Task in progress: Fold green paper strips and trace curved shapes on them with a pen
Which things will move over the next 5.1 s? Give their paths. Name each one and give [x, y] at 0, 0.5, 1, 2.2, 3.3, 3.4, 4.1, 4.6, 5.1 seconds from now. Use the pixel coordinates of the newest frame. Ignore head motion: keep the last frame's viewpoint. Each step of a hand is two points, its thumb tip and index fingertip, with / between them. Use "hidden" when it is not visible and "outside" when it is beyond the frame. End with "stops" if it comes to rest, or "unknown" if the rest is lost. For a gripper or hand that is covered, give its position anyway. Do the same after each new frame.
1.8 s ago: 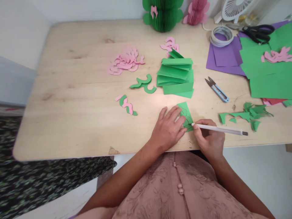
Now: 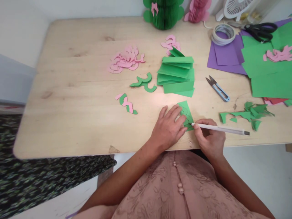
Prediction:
white pen: [219, 128] [219, 125] [219, 126] [216, 127] [225, 127] [225, 127] [217, 130] [215, 127] [213, 130]

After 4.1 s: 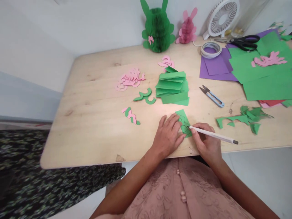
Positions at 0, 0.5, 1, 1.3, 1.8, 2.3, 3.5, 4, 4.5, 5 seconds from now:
white pen: [213, 134] [211, 132] [209, 134] [207, 134] [207, 134] [207, 133] stops
left hand: [184, 134]/[182, 126] [184, 134]/[182, 127] [184, 134]/[182, 127] [185, 135]/[183, 127] [185, 134]/[184, 125] [185, 134]/[183, 125] [186, 140]/[186, 132] [184, 137]/[185, 128] [180, 133]/[180, 125] [180, 132]/[179, 123]

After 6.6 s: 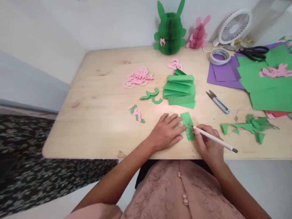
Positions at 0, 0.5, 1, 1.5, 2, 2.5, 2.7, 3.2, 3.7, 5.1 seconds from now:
white pen: [214, 139] [214, 139] [214, 139] [214, 138] [213, 139] [213, 138] [214, 138] [213, 139] [214, 138] [209, 123]
right hand: [195, 131]/[195, 130] [196, 131]/[195, 130] [195, 131]/[195, 130] [195, 131]/[195, 130] [196, 131]/[195, 130] [196, 130]/[195, 130] [196, 130]/[195, 130] [196, 131]/[195, 130] [196, 131]/[195, 130] [189, 123]/[190, 125]

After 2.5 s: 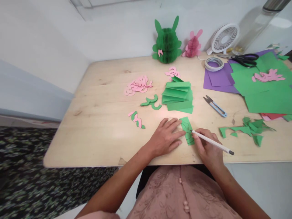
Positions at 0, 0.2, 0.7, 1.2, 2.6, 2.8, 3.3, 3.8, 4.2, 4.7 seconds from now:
white pen: [212, 142] [212, 142] [212, 142] [213, 142] [207, 126] stops
right hand: [195, 134]/[194, 134] [195, 134]/[194, 134] [195, 135]/[194, 134] [195, 135]/[194, 134] [188, 128]/[190, 129] stops

